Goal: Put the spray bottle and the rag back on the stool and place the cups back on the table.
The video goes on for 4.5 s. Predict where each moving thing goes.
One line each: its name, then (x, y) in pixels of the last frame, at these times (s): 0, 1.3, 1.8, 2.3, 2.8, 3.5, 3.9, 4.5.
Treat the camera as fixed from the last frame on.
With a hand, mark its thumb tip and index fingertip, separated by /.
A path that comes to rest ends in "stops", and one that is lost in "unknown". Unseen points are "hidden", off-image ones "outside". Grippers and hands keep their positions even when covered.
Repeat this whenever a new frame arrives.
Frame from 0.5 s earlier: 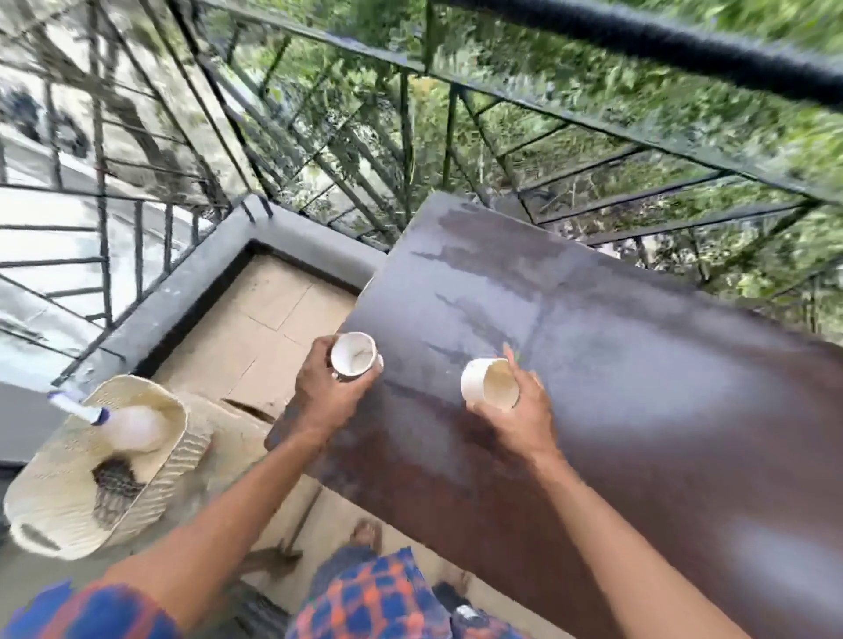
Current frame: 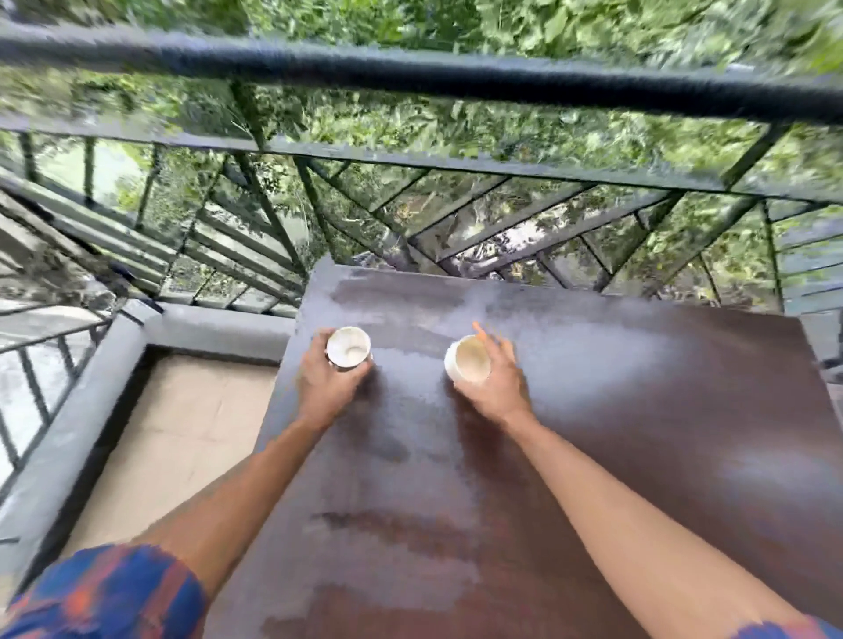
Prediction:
small white cup with handle: (348, 349) (355, 311) stops
cream cup: (469, 360) (423, 319) stops
clear drinking glass: hidden hidden hidden outside outside outside (233, 597) (501, 351)
clear drinking glass: hidden hidden hidden outside outside outside (409, 581) (607, 378)
left hand: (372, 361)/(344, 341) (260, 493)/(263, 487) outside outside outside outside (279, 600)/(212, 592) (523, 377)/(485, 332)
right hand: (452, 381)/(474, 329) (432, 486)/(425, 481) outside outside outside outside (385, 633)/(410, 528) (585, 388)/(616, 352)

